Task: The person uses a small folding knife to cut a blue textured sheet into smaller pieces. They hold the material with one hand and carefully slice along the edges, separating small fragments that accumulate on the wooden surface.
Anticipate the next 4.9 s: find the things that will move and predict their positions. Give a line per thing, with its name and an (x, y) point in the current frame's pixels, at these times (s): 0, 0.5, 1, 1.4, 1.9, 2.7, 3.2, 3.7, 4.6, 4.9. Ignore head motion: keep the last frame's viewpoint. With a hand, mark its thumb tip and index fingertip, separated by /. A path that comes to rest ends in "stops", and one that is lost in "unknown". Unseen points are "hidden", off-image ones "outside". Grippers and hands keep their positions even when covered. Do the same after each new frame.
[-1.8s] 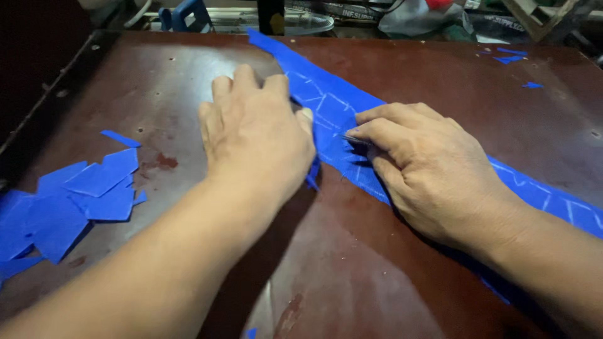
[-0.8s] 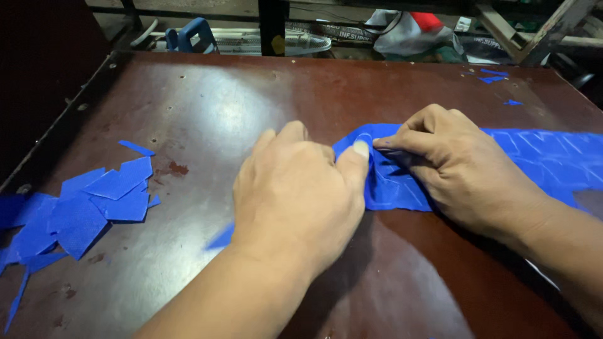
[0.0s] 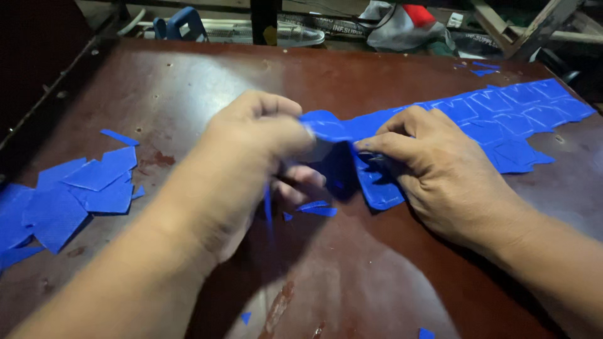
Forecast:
long blue fabric strip with chalk marks: (452, 118) (399, 113) (349, 106) (326, 107) (324, 112) (321, 109) (318, 111) stops
black thread snips: (379, 162) (373, 170) (410, 155) (404, 182) (379, 200) (377, 192) (377, 197) (376, 200) (377, 203) (426, 175)
left hand: (325, 139)/(297, 115) (317, 174)/(296, 164) (307, 131)/(309, 130) (299, 145)/(295, 118) (302, 139)/(292, 116) (301, 152)/(299, 119) (309, 153)/(304, 125) (307, 154)/(301, 128) (308, 167)/(318, 135) (305, 161)/(301, 135)
right hand: (389, 162)/(356, 148) (379, 165)/(346, 158) (420, 108)/(369, 121) (379, 137)/(374, 141) (354, 145)/(335, 178) (346, 136)/(324, 183) (346, 148)/(329, 186) (343, 151)/(331, 190) (340, 157)/(329, 194) (386, 157)/(361, 177)

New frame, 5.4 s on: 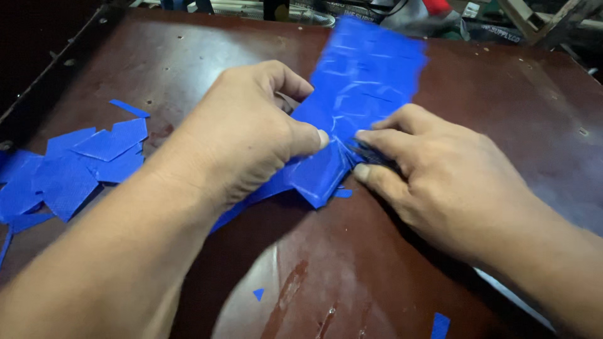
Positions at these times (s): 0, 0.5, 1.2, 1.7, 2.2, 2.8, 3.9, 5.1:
long blue fabric strip with chalk marks: (358, 99) (398, 100) (401, 89) (395, 111) (409, 95) (404, 94) (402, 95) (409, 93)
black thread snips: (377, 156) (394, 163) (395, 142) (437, 100) (399, 177) (392, 180) (382, 173) (389, 173)
left hand: (324, 142)/(322, 105) (294, 131)/(296, 126) (312, 124)/(323, 122) (313, 102)/(315, 94) (320, 98)/(312, 100) (315, 92)/(309, 93) (324, 105)/(313, 104) (329, 110)/(319, 104)
right hand: (360, 169)/(358, 137) (370, 171)/(402, 183) (395, 152)/(378, 124) (416, 108)/(414, 86) (375, 122)/(340, 174) (367, 122)/(341, 164) (351, 118)/(341, 153) (357, 126)/(353, 161)

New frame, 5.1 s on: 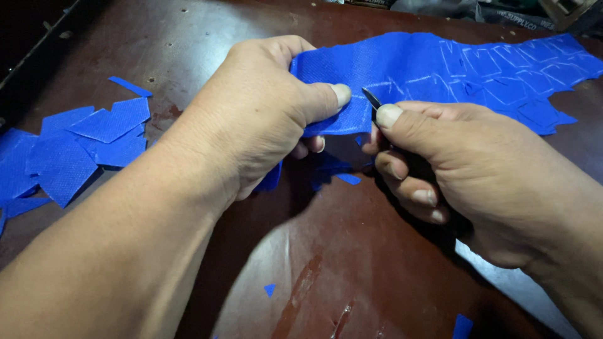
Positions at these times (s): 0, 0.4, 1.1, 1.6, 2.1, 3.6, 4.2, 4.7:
long blue fabric strip with chalk marks: (443, 72) (442, 76) (442, 78) (470, 67) (489, 94) (404, 204) (428, 237) (427, 239)
black thread snips: (413, 162) (413, 166) (413, 165) (396, 125) (396, 143) (417, 124) (419, 161) (420, 161)
left hand: (350, 90)/(338, 84) (350, 96)/(342, 89) (335, 116)/(337, 92) (320, 117)/(344, 71) (286, 94)/(303, 59) (316, 88)/(318, 84) (314, 64)/(312, 73) (315, 71)/(305, 77)
right hand: (379, 110)/(373, 148) (378, 114)/(384, 148) (379, 112)/(366, 154) (390, 140)/(355, 116) (385, 162)/(382, 117) (409, 136)/(399, 153) (394, 115)/(358, 152) (387, 109)/(358, 149)

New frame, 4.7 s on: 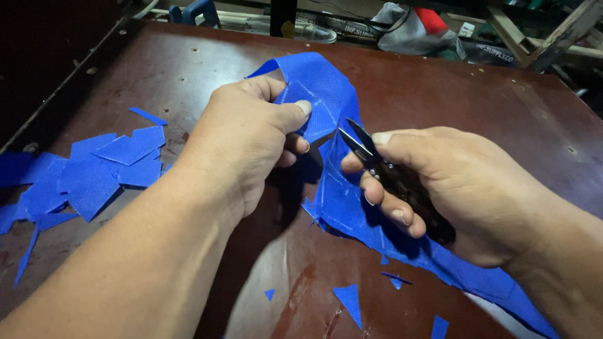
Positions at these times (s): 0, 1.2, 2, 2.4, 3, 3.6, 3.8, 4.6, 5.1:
long blue fabric strip with chalk marks: (400, 243) (373, 232) (368, 228) (376, 231) (343, 192) stops
black thread snips: (398, 181) (374, 177) (381, 177) (383, 172) (398, 169) (392, 173) (390, 179) (370, 174) (370, 174)
small blue fabric piece with pointed tail: hidden hidden hidden hidden (322, 109) (312, 95) (316, 86) (319, 94) (323, 95)
left hand: (310, 106)/(301, 111) (320, 118)/(298, 118) (335, 131)/(320, 125) (343, 148)/(333, 142) (329, 125)/(313, 126) (320, 121)/(304, 109) (314, 97)/(305, 103) (325, 113)/(309, 108) (328, 116)/(307, 111)
right hand: (369, 138)/(346, 170) (360, 129)/(338, 160) (365, 126)/(361, 170) (373, 124)/(368, 163) (391, 117)/(368, 142) (383, 126)/(355, 139) (379, 135)/(348, 149) (358, 124)/(334, 155) (358, 126)/(337, 153)

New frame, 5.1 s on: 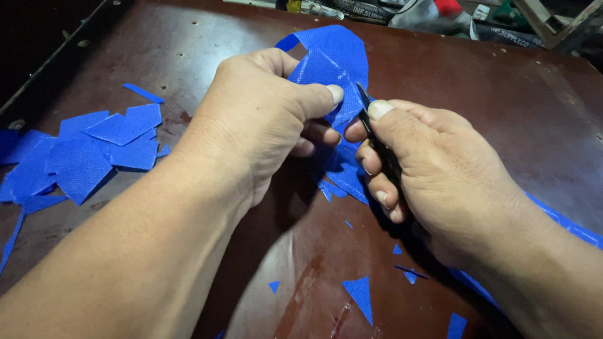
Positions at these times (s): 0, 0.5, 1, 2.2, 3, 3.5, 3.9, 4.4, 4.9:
left hand: (341, 93)/(318, 87) (339, 89)/(323, 86) (338, 81)/(327, 91) (334, 79)/(327, 92) (334, 77)/(329, 87) (339, 80)/(328, 90) (338, 81)/(328, 94) (338, 81)/(328, 92) (341, 87)/(329, 100)
right hand: (375, 104)/(350, 134) (374, 105)/(353, 133) (377, 102)/(356, 134) (378, 102)/(355, 133) (375, 100)/(353, 131) (375, 104)/(356, 129) (372, 102)/(356, 129) (373, 104)/(356, 131) (373, 104)/(377, 150)

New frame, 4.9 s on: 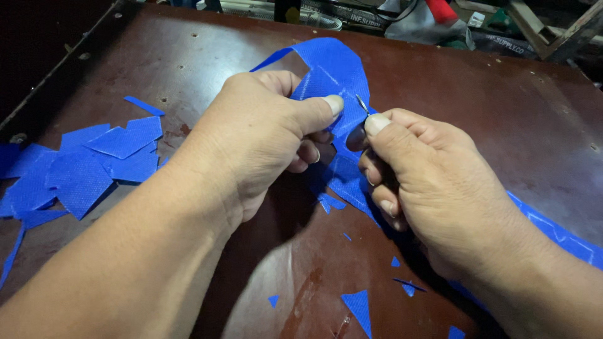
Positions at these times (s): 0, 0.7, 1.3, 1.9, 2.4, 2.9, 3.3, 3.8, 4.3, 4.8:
black thread snips: (381, 164) (384, 168) (383, 170) (383, 171) (389, 173) stops
small blue fabric piece with pointed tail: (334, 79) (330, 75) (315, 73) (309, 57) (330, 69) (348, 85) (345, 84) (351, 90) (348, 84) (352, 92)
left hand: (338, 103)/(326, 115) (334, 94)/(322, 110) (326, 93)/(304, 96) (329, 85)/(300, 88) (332, 96)/(316, 96) (335, 94)/(325, 101) (343, 100)/(328, 105) (344, 106)/(333, 111) (342, 92)/(333, 103) (346, 92)/(332, 108)
right hand: (369, 119)/(374, 165) (371, 119)/(353, 147) (374, 120)/(348, 147) (372, 119)/(342, 146) (379, 114)/(352, 143) (383, 113)/(362, 175) (382, 113)/(364, 172) (384, 111)/(376, 161) (381, 110)/(365, 167) (382, 114)/(362, 176)

